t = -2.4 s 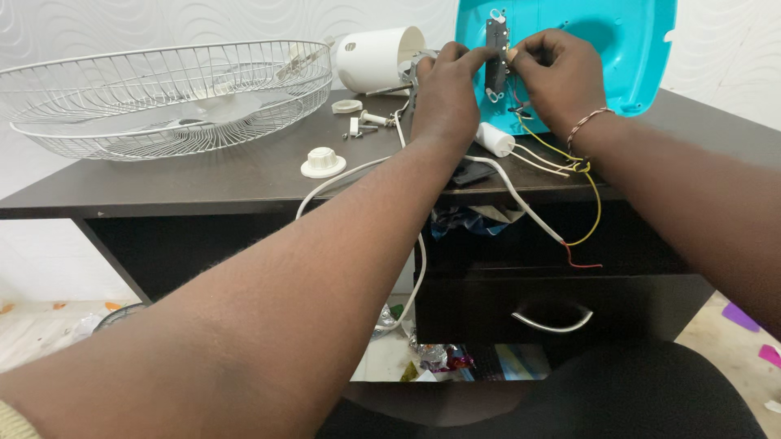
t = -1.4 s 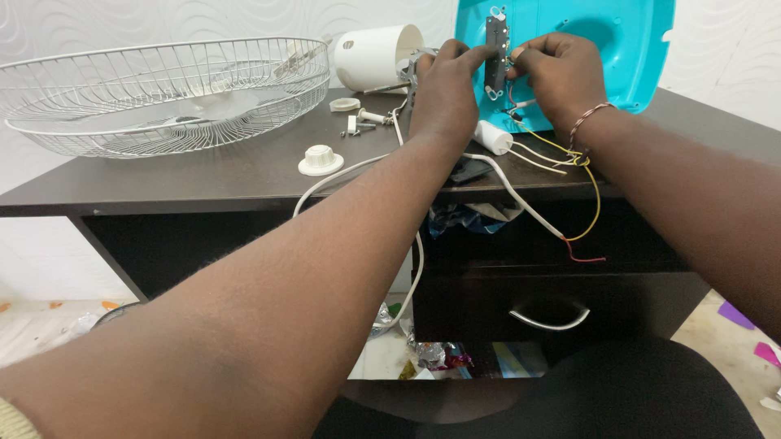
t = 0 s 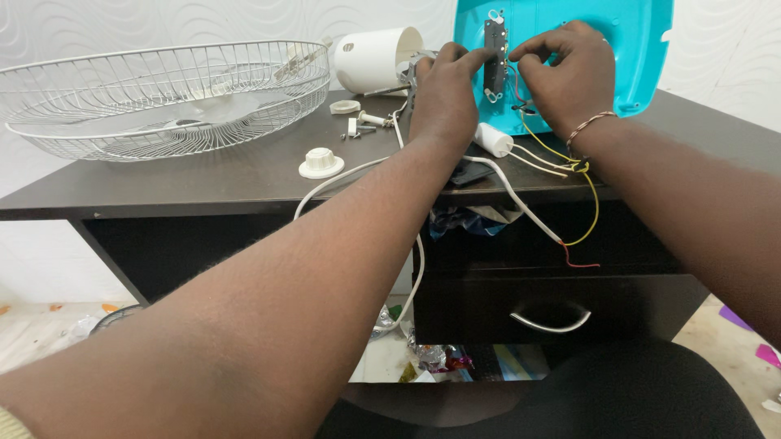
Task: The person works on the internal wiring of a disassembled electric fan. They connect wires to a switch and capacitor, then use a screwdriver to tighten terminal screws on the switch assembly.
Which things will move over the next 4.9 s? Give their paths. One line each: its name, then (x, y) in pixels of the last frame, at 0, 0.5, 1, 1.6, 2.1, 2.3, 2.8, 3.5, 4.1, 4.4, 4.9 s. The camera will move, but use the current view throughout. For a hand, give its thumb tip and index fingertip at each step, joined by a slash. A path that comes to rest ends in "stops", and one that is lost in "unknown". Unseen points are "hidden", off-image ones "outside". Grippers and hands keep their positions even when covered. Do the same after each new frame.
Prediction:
thin red wire: hidden (520, 82) (517, 82) (519, 77) (520, 76) (520, 74) (512, 74) (493, 63) stops
left hand: (458, 89)/(494, 53) (460, 90)/(496, 53) (461, 89)/(495, 52) (458, 89)/(495, 52) (458, 92)/(495, 54) (460, 91)/(496, 51) (502, 80)/(503, 49) (484, 63)/(477, 61) (493, 74)/(480, 67) (494, 74)/(479, 72) (485, 68)/(473, 68)
right hand: (530, 60)/(517, 63) (530, 56)/(519, 58) (515, 78)/(516, 72) (515, 54)/(522, 57) (519, 56)/(519, 55) (518, 55)/(521, 53) (511, 66)/(514, 61) (499, 70)/(502, 69) stops

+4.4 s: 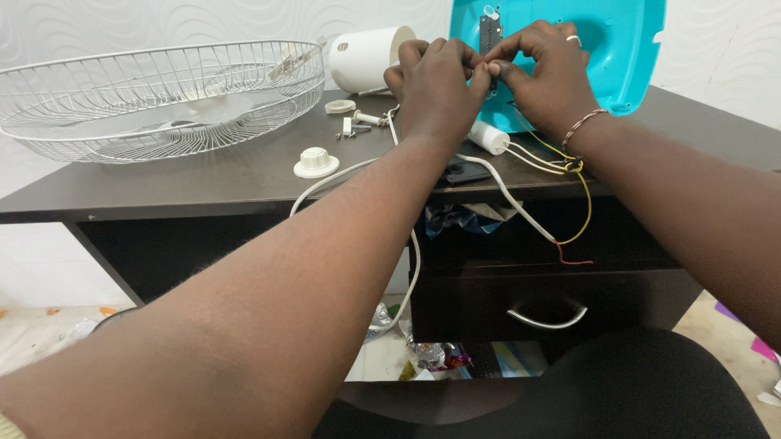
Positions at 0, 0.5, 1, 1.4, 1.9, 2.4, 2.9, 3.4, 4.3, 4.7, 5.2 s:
thin red wire: (487, 63) (484, 64) (484, 63) (487, 60) (516, 64) (514, 67) (513, 68) (512, 69) (506, 73) stops
left hand: (486, 71)/(471, 70) (477, 66)/(466, 66) (485, 68)/(468, 70) (486, 71)/(474, 69) (490, 78)/(481, 59) (491, 88)/(486, 41) (490, 89)/(487, 41) (492, 90)/(487, 44) stops
right hand: (490, 70)/(495, 68) (489, 72)/(491, 68) (491, 70)/(491, 66) (492, 67)/(495, 63) (515, 47)/(521, 46) (515, 55)/(515, 50) (513, 54)/(514, 48) (511, 56)/(510, 47) (509, 36)/(511, 41) (507, 46)/(513, 37) (513, 46)/(511, 36)

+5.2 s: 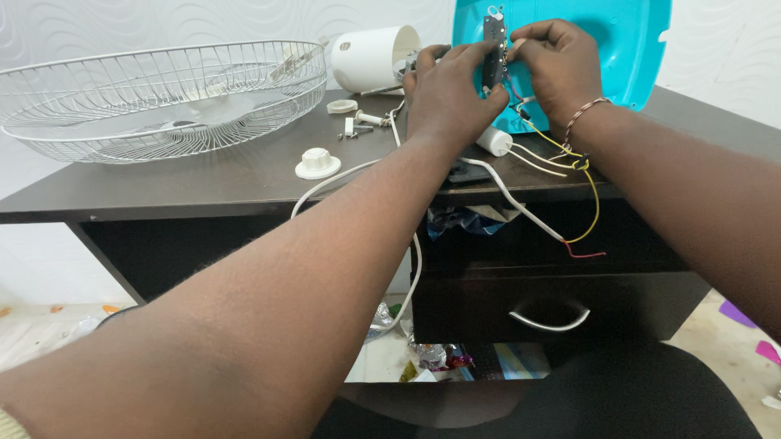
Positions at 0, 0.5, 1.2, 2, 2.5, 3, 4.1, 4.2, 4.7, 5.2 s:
turquoise plastic fan base: (569, 52) (569, 52) (569, 52) (569, 52) (569, 52) (569, 52) (609, 62) stops
black switch block: (493, 51) (495, 50) (493, 51) (567, 54) stops
white cylindrical capacitor: (494, 140) (494, 140) (494, 140) (494, 140) (494, 140) (494, 140) (494, 140) (494, 140) (494, 140) (569, 148)
thin red wire: (509, 72) (511, 71) (509, 73) (587, 74) stops
left hand: (499, 93)/(490, 43) (499, 93)/(492, 44) (500, 93)/(492, 42) (458, 44)/(462, 25) (415, 36)/(420, 28) (456, 46)/(434, 19) (544, 86)/(526, 33) (541, 85)/(521, 36) (534, 79)/(518, 53) (519, 89)/(516, 73)
right hand: (517, 46)/(515, 36) (513, 47)/(514, 37) (511, 45)/(516, 38) (548, 38)/(536, 26) (571, 33)/(557, 27) (645, 33)/(637, 35) (636, 35)/(612, 60) (641, 43)/(621, 65) (564, 124)/(569, 117) (598, 123)/(591, 116)

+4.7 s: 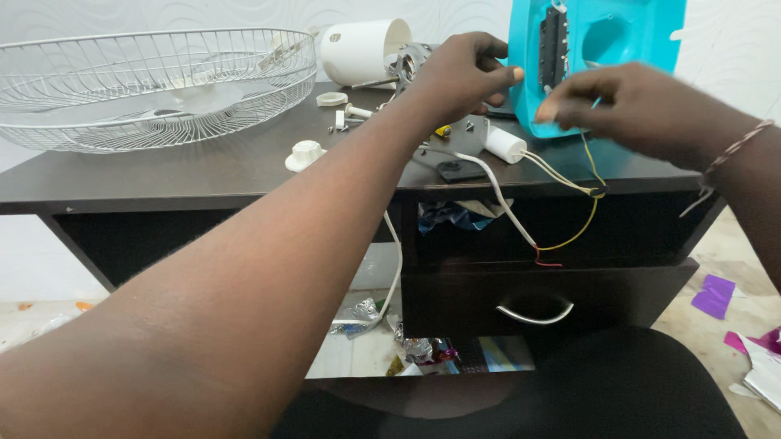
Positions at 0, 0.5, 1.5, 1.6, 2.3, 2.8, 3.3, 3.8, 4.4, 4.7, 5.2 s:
turquoise plastic fan base: (593, 56) (589, 61) (589, 61) (589, 61) (589, 61) (589, 61) (588, 61) (547, 56) (540, 59) (543, 63) (546, 62)
white cylindrical capacitor: (505, 145) (547, 138) (607, 55) (606, 58) (607, 60) (620, 53) (620, 52) (591, 48) (571, 43) (560, 58) (549, 58)
white power cord: (488, 171) (488, 171) (472, 86) (466, 78) (481, 155) (506, 221) (518, 251) stops
left hand: (517, 77)/(502, 50) (502, 86)/(500, 70) (434, 113)/(428, 112) (432, 95)/(426, 96) (535, 55)/(547, 67) (577, 165)/(562, 153) (523, 70)/(478, 101) (455, 61)/(431, 46) (449, 69)/(429, 56) (452, 71)/(431, 57) (454, 71)/(434, 62)
right hand: (546, 121)/(551, 114) (578, 120)/(572, 113) (629, 68)/(633, 73) (625, 69)/(632, 73) (629, 68)/(632, 78) (640, 61)/(640, 64) (639, 63)/(638, 61) (615, 51)/(619, 49) (602, 32)/(613, 25) (585, 67)/(595, 60) (581, 71)/(586, 60)

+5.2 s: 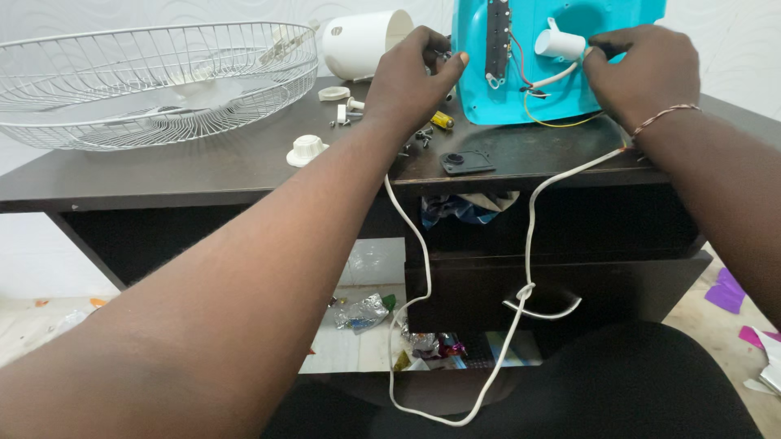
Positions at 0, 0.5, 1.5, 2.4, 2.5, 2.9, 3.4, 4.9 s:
small metal screw: hidden (416, 132) (421, 132) (494, 13) (505, 12) (502, 6) hidden hidden
left hand: (462, 59)/(441, 50) (419, 51)/(416, 51) (418, 135)/(425, 121) (493, 26)/(481, 18) (499, 28)/(487, 20) (495, 11)/outside unknown
right hand: (593, 58)/(599, 47) (621, 30)/(607, 26) (588, 36)/(582, 41) (537, 45)/(538, 32) (525, 42)/(532, 33) (512, 29)/(526, 20) outside/(534, 19) outside

